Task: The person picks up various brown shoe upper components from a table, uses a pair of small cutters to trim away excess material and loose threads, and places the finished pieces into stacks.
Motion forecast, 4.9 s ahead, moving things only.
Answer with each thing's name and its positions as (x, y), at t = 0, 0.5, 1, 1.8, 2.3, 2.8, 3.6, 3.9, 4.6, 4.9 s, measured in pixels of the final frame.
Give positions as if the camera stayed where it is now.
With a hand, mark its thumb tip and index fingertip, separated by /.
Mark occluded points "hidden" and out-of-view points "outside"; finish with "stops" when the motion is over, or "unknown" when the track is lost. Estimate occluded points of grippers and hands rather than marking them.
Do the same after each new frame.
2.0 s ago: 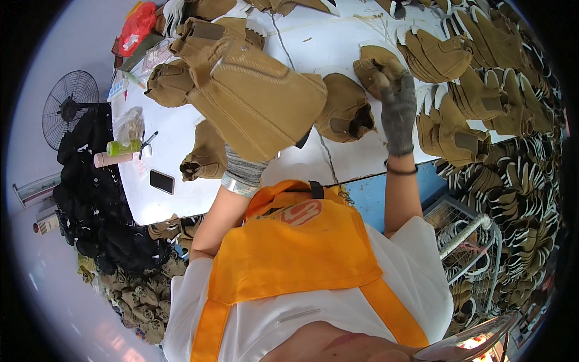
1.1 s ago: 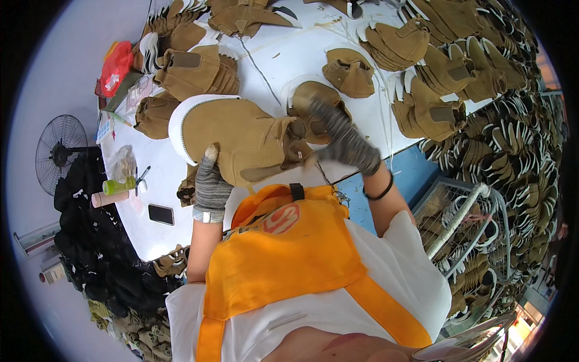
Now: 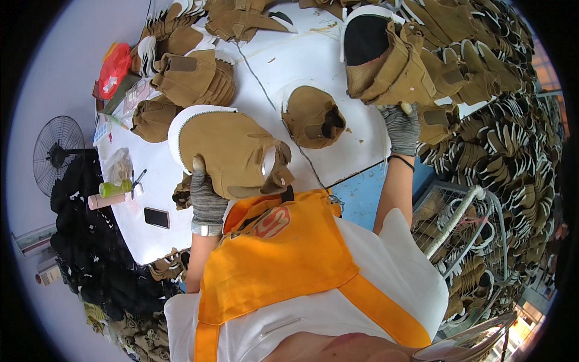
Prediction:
brown boot upper with white toe trim: (231, 152) (249, 134) (229, 140) (232, 160) (228, 169) (231, 168) (243, 169) (242, 168) (240, 172) (239, 172)
small bunch of nested brown boot uppers: (387, 62) (362, 76) (310, 105) (356, 61) (334, 82) stops
brown boot upper with white toe trim: (312, 115) (312, 115) (312, 115) (312, 115) (312, 115) (282, 135) (355, 100) (333, 112) (312, 118) (286, 134)
left hand: (195, 161)/(212, 146) (206, 124)/(228, 116) (191, 129)/(216, 118) (181, 163)/(200, 146) (187, 172)/(203, 155) (191, 174)/(212, 159) (203, 172)/(231, 161) (203, 173)/(229, 162) (203, 178)/(228, 167) (202, 177)/(228, 167)
right hand: (403, 105)/(404, 86) (398, 124)/(399, 97) (357, 122)/(360, 97) (371, 75)/(377, 68) (346, 125)/(352, 107) (328, 130)/(335, 117) (416, 108)/(412, 101) (396, 110)/(392, 105) (367, 111)/(369, 105) (325, 127)/(330, 121)

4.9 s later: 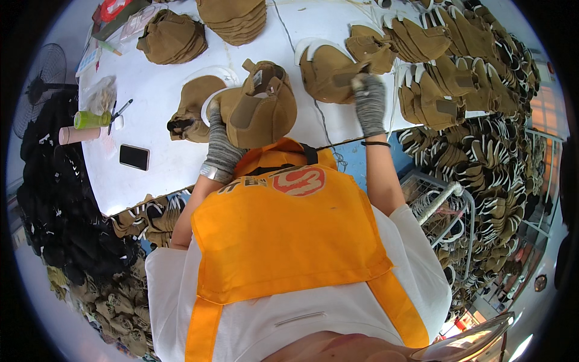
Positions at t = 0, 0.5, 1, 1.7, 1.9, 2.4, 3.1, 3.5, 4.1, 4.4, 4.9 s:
brown boot upper with white toe trim: (255, 107) (255, 107) (265, 107) (260, 108) (263, 108) (260, 108) (310, 81) (386, 66) (334, 63) (330, 57) (333, 50)
brown boot upper with white toe trim: (335, 72) (337, 75) (342, 71) (381, 61) (382, 63) (339, 70) (360, 60) (360, 60) hidden hidden hidden
brown boot upper with white toe trim: (309, 76) (313, 73) (316, 68) (341, 48) (345, 46) hidden hidden hidden hidden hidden hidden
left hand: (212, 104)/(242, 100) (211, 106)/(242, 100) (220, 99)/(251, 99) (217, 102)/(246, 100) (219, 101)/(248, 100) (216, 100)/(246, 99) (271, 68)/(294, 74) (321, 58)/(329, 64) (279, 103)/(287, 105) (283, 101)/(290, 105) (271, 126)/(277, 128)
right hand: (357, 83)/(361, 79) (340, 115)/(346, 105) (353, 94)/(362, 90) (407, 74)/(404, 69) (410, 74)/(405, 68) (349, 89)/(357, 81) (319, 139)/(350, 86) (369, 83)/(414, 73) (363, 66)/(348, 59) (332, 61)/(347, 49) (335, 73)/(360, 63)

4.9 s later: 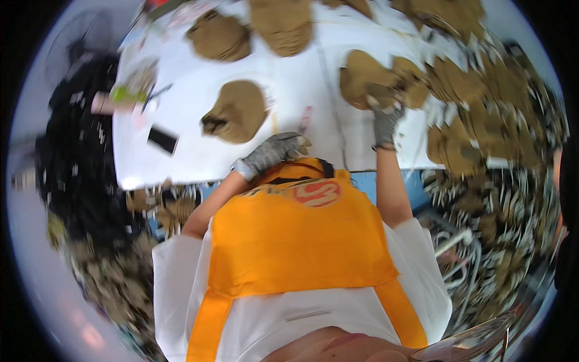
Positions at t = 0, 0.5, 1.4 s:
nested brown boot uppers with white toe trim: (236, 110) (236, 110) (261, 111)
left hand: (298, 144)/(305, 147) (234, 174)/(236, 169) (262, 127)/(249, 113)
right hand: (368, 102)/(394, 96) (308, 146)/(309, 137) (312, 161)/(312, 154)

